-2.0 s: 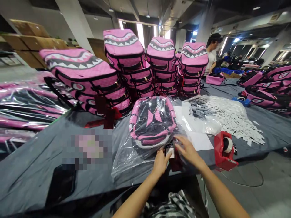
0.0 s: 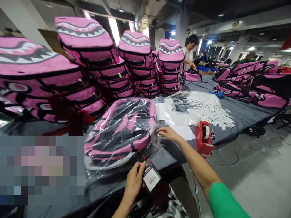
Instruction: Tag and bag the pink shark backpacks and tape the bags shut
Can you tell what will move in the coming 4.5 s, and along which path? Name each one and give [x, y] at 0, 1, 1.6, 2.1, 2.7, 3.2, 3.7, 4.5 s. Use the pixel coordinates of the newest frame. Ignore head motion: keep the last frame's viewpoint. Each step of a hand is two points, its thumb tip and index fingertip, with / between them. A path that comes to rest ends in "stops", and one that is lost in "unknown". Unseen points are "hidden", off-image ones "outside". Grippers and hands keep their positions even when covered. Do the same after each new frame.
black and red hang tag: [152, 180] [127, 180] [127, 180] [125, 193] [141, 179] [115, 192] [127, 190] [98, 212]
small translucent sleeve: [175, 133] [187, 165] [170, 164] [167, 167] [161, 170] [157, 174] [160, 168] [160, 172]
left hand: [148, 161]/[145, 169] [178, 164]/[174, 148] [156, 168]/[158, 166] [138, 156]/[141, 162] [145, 168]/[147, 165] [129, 160]/[130, 160] [132, 152]/[130, 155] [124, 160]/[127, 160]
right hand: [158, 129]/[159, 130] [168, 148]/[172, 151] [166, 153]/[163, 154] [150, 153]/[148, 153] [128, 155]/[136, 159] [128, 157]/[136, 157] [129, 147]/[135, 148] [135, 162]/[125, 163]

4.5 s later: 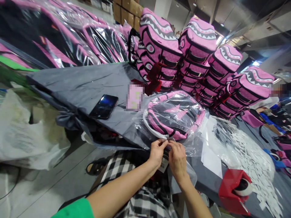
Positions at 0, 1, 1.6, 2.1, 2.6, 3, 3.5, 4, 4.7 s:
black and red hang tag: [164, 164] [165, 167] [173, 165] [175, 165] [183, 168] [183, 169] [183, 169] [175, 164] [177, 165]
small translucent sleeve: [181, 176] [184, 174] [181, 173] [185, 164] [183, 165] [183, 165] [184, 168] [181, 167] [182, 174]
strip of clear tape: hidden hidden hidden hidden [255, 215] [248, 199] [201, 197] [171, 143] [171, 146]
left hand: [169, 140]/[169, 141] [172, 141]/[172, 141] [174, 141]/[175, 141] [176, 143]/[174, 142] [174, 145]/[169, 145] [173, 145]/[169, 145] [176, 146]/[171, 146] [177, 145]/[173, 143] [174, 143]/[173, 142]
right hand: [173, 149]/[167, 143] [171, 141]/[169, 143] [174, 138]/[171, 141] [180, 145]/[178, 143] [260, 207]/[253, 214] [247, 202]/[245, 207] [201, 169]/[198, 175] [174, 141]/[173, 141] [173, 142]/[171, 147]

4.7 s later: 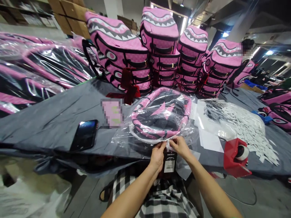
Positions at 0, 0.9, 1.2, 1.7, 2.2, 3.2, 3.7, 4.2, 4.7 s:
pink shark backpack: [161, 114] [161, 114] [161, 114] [161, 114] [161, 114] [161, 114] [165, 117] [167, 118] [177, 117]
large clear plastic bag: [159, 121] [159, 121] [159, 121] [159, 121] [159, 121] [159, 121] [165, 127] [165, 132] [172, 129]
black and red hang tag: [170, 165] [176, 167] [176, 173] [179, 170] [178, 170] hidden hidden hidden hidden
small translucent sleeve: [184, 166] [185, 171] [184, 173] [186, 172] [180, 183] [186, 185] hidden hidden hidden
left hand: [168, 141]/[168, 140] [173, 157]/[173, 155] [174, 168]/[170, 168] [175, 170]/[170, 173] [175, 168]/[168, 174] [182, 175]/[192, 179] [189, 136]/[193, 131] [194, 144]/[199, 137] [189, 149]/[195, 146]
right hand: [168, 140]/[168, 145] [176, 159]/[175, 151] [182, 168]/[184, 168] [189, 170]/[188, 171] [184, 173]/[182, 171] [195, 152]/[203, 141] [216, 143]/[208, 140] [213, 167]/[210, 165] [206, 165]/[208, 175]

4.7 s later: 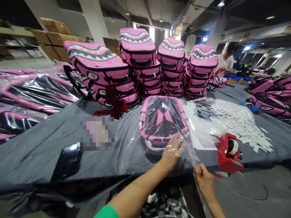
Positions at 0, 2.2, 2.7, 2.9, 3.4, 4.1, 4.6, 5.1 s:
large clear plastic bag: [161, 136] [166, 138] [161, 134] [162, 132] [164, 131] [163, 131] stops
left hand: [178, 153]/[184, 148] [113, 169]/[115, 160] [111, 161]/[115, 164] [114, 155]/[119, 154] [160, 152]/[155, 146] [158, 150]/[155, 151] [156, 145]/[155, 148] [158, 142]/[154, 149]

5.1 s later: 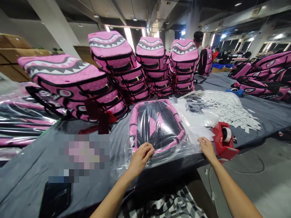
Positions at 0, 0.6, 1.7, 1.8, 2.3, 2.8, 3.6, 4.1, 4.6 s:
large clear plastic bag: [158, 133] [153, 134] [152, 135] [154, 134] [152, 134] [154, 132] stops
strip of clear tape: hidden [228, 144] [207, 181] [203, 171] [164, 142] [164, 148] hidden hidden hidden
strip of clear tape: hidden hidden hidden hidden hidden hidden [233, 148] [213, 150] [189, 153]
left hand: [155, 149]/[152, 156] [155, 149]/[155, 155] [156, 150]/[155, 155] [155, 149]/[155, 155] [155, 148]/[156, 154] [156, 148]/[157, 153] [140, 154]/[140, 156] stops
right hand: [199, 138]/[198, 142] [227, 144]/[227, 146] [209, 152]/[215, 162] [206, 150]/[208, 158] [166, 145]/[167, 140] [172, 166]/[160, 157] [232, 141]/[234, 145] unknown

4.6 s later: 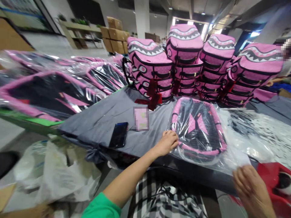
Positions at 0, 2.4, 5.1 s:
pink shark backpack: [197, 127] outside hidden
large clear plastic bag: [199, 133] outside hidden
pink shark backpack: [149, 53] [149, 53] [189, 131]
left hand: [179, 143]/[178, 144] [84, 71]/[92, 69] unknown
right hand: [242, 168]/[236, 177] [108, 5]/[115, 23] [202, 171]/[203, 164]

